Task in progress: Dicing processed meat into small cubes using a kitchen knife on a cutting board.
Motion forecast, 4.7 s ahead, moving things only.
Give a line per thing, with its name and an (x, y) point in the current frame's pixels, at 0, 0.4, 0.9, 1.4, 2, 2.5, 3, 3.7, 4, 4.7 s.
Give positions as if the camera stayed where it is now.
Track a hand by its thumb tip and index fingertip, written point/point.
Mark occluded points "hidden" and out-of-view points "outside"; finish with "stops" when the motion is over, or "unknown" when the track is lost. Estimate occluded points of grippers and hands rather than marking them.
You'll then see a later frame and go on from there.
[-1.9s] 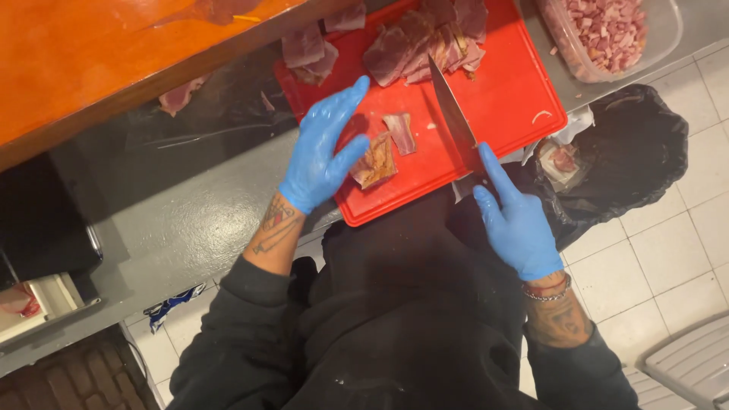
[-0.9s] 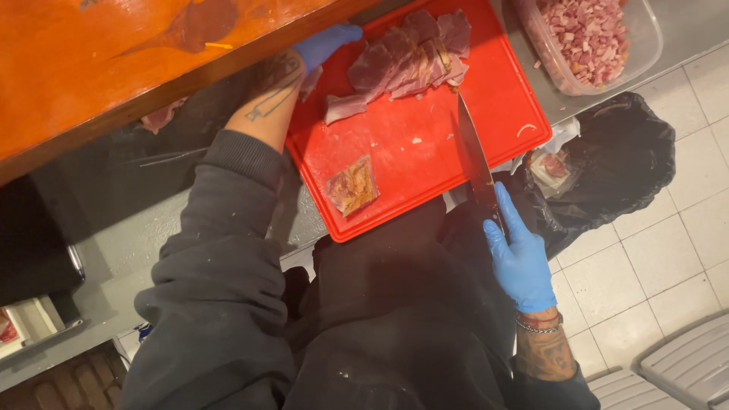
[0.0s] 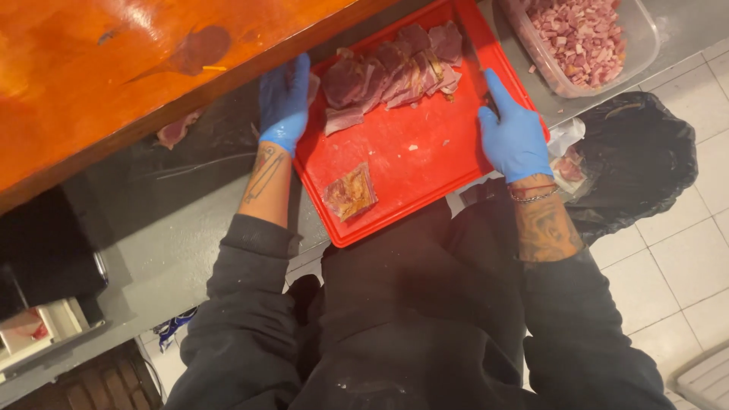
kitchen knife with black handle: (483, 80) (484, 124) (384, 211) (380, 205) (374, 195) (356, 180) (374, 169) (385, 149) (380, 153) (417, 160)
bacon chunk with browned rind: (350, 192) (350, 192) (355, 195) (348, 197) (350, 196) (342, 200) (316, 177) (324, 180) stops
browned bacon rind slice: hidden hidden hidden hidden (345, 158) (345, 158) (345, 158) (364, 136) (352, 134) hidden
left hand: (304, 60)/(306, 65) (344, 197)/(327, 136) (377, 204)/(350, 177) (372, 200)/(346, 177) (370, 201)/(346, 177) (366, 199)/(345, 179) (318, 169)/(317, 171) (344, 155)/(362, 112) (341, 149)/(359, 122) (320, 111)/(324, 73)
right hand: (486, 118)/(491, 76) (488, 182)/(493, 133) (413, 260)/(400, 218) (408, 253)/(389, 212) (399, 238)/(381, 200) (382, 226)/(366, 189) (405, 204)/(387, 174) (413, 185)/(381, 154) (406, 183)/(372, 157) (446, 205)/(432, 172)

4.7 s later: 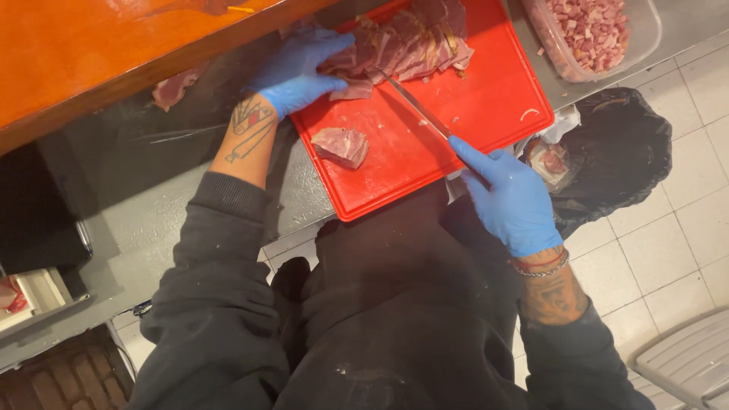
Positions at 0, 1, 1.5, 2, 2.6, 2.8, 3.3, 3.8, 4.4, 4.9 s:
kitchen knife with black handle: (441, 132) (397, 184) (384, 168) (382, 169) (375, 168) (377, 171) (464, 171) (490, 196) (462, 192) (415, 185)
bacon chunk with browned rind: (341, 147) (355, 164) (354, 159) (354, 159) (347, 156) (345, 153) (364, 146) (362, 149) (361, 151) (369, 157)
thick fatty bacon slice: hidden hidden hidden hidden (370, 135) (370, 135) (370, 135) (406, 105) (338, 99) (338, 99)
left hand: (339, 78)/(345, 38) (373, 160)/(366, 145) (372, 161)/(366, 148) (369, 158)/(366, 145) (366, 155)/(358, 144) (361, 149)/(351, 139) (393, 153)/(364, 102) (389, 115)/(388, 99) (366, 172)/(363, 137) (385, 165)/(375, 146)
right hand: (467, 178)/(456, 144) (424, 234)/(412, 189) (405, 221)/(396, 179) (405, 221)/(393, 180) (395, 217)/(383, 178) (400, 217)/(386, 179) (480, 224)/(480, 179) (498, 237)/(504, 196) (475, 245)/(479, 198) (437, 239)/(429, 194)

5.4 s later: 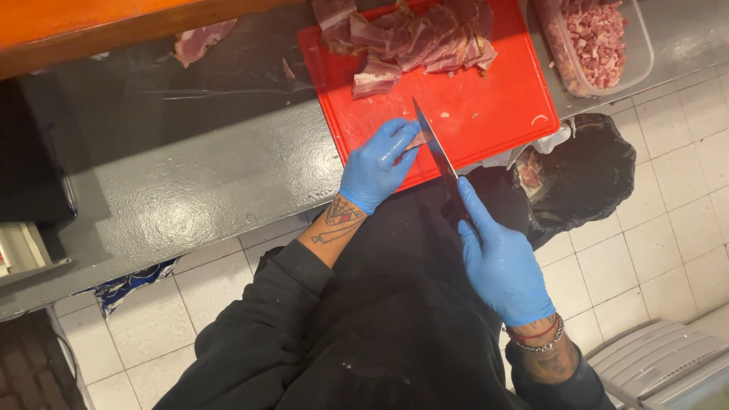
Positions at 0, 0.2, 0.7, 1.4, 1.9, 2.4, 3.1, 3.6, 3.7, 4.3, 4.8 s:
kitchen knife with black handle: (449, 173) (444, 166) (433, 150) (425, 144) (419, 138) (434, 138) (463, 158) (492, 137) (498, 134) (524, 157) (523, 175)
bacon chunk with browned rind: (413, 138) (415, 137) (411, 136) (404, 134) (400, 127) (386, 131) (403, 119) (266, 56) (234, 42) stops
thick fatty bacon slice: (376, 79) (376, 79) (376, 79) (376, 79) (376, 79) (376, 79) (376, 79) (376, 79) (376, 79) (376, 79) (399, 124)
left hand: (415, 144)/(418, 128) (416, 144)/(419, 128) (412, 143)/(414, 124) (410, 139)/(410, 120) (406, 133)/(402, 114) (398, 138)/(391, 118) (396, 121)/(397, 114) (290, 58)/(254, 22) (333, 87)/(305, 48) (365, 115)/(380, 94) (379, 141)/(388, 114)
right hand: (466, 229)/(464, 181) (457, 222)/(456, 175) (445, 207)/(444, 164) (430, 196)/(432, 156) (426, 195)/(424, 152) (445, 186)/(446, 145) (468, 194)/(477, 157) (488, 184)/(498, 147) (489, 178)/(500, 147) (515, 193)/(525, 168) (518, 213)/(524, 187)

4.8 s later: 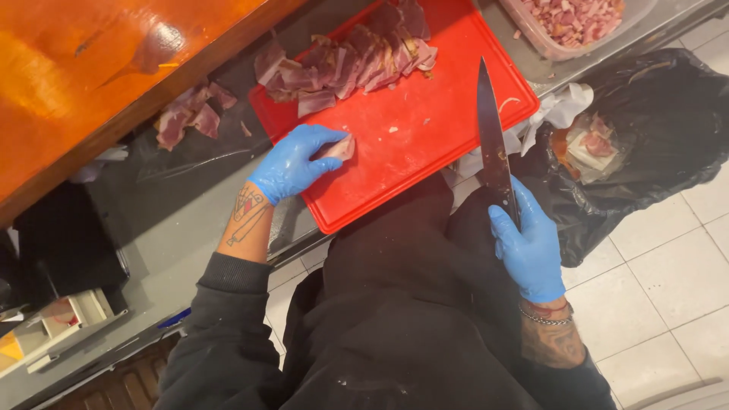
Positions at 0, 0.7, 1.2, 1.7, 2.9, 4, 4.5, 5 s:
kitchen knife with black handle: (497, 165) (454, 179) (409, 189) (404, 185) (389, 165) (582, 182) (674, 267) (439, 172)
thick fatty bacon slice: (339, 148) (350, 152) (372, 158) (372, 165) (364, 164) (384, 131) (384, 131) (369, 156)
left hand: (341, 164)/(346, 137) (348, 159)/(346, 127) (382, 168)/(370, 140) (376, 158)/(373, 145) (377, 157)/(374, 144) (552, 149)/(559, 156) (571, 211)/(588, 188) (364, 168)/(371, 155)
right hand: (497, 207)/(503, 177) (467, 219)/(465, 193) (424, 229)/(421, 191) (421, 226)/(418, 183) (408, 218)/(399, 174) (595, 230)/(583, 194) (662, 295)/(696, 275) (448, 211)/(452, 175)

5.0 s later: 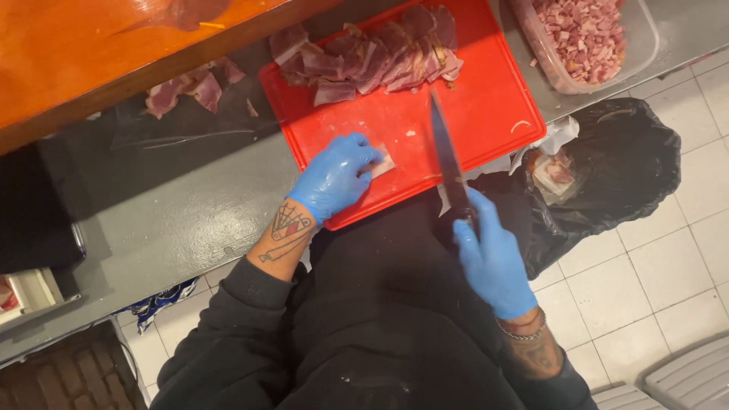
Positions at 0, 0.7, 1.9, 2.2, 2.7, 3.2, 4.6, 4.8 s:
kitchen knife with black handle: (454, 186) (386, 172) (379, 181) (373, 160) (366, 170) (366, 148) (374, 223) (374, 223)
thick fatty bacon slice: (379, 161) (367, 163) (357, 163) (356, 162) (353, 162) (355, 171) stops
left hand: (369, 172)/(377, 160) (366, 173)/(364, 174) (370, 176)/(364, 178) (367, 172)/(361, 174) (366, 171)/(360, 174) (290, 174)/(330, 140) (312, 105)/(272, 18) (355, 93)/(302, 20)
right hand: (461, 225)/(466, 190) (415, 219)/(405, 177) (408, 226)/(397, 184) (400, 200)/(390, 159) (394, 215)/(383, 175) (398, 189)/(382, 152) (339, 264)/(349, 240) (366, 244)/(370, 238)

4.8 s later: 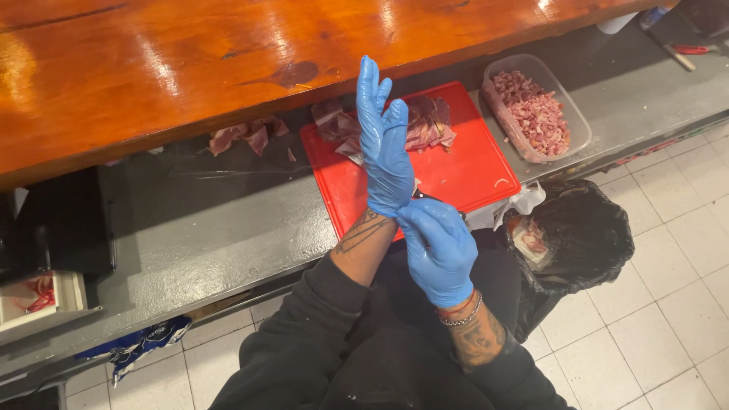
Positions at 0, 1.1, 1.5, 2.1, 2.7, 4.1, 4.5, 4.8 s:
kitchen knife with black handle: (417, 191) (417, 191) (417, 191) (417, 191) (390, 174) (423, 192) stops
narrow streaky bacon strip: hidden hidden (372, 141) (372, 141) (372, 141) (401, 165) stops
left hand: (399, 110)/(371, 68) (362, 138)/(469, 116) (465, 199)/(511, 159) (486, 196)/(503, 141) (381, 219)/(374, 200) (389, 168)/(391, 156) (391, 165)/(387, 159) (381, 196)/(373, 182)
right hand: (401, 221)/(406, 210) (403, 219)/(414, 200) (428, 163)/(466, 86) (428, 144)/(472, 64) (413, 203)/(407, 173) (447, 211)/(433, 190) (453, 215)/(433, 193) (443, 219)/(435, 198)

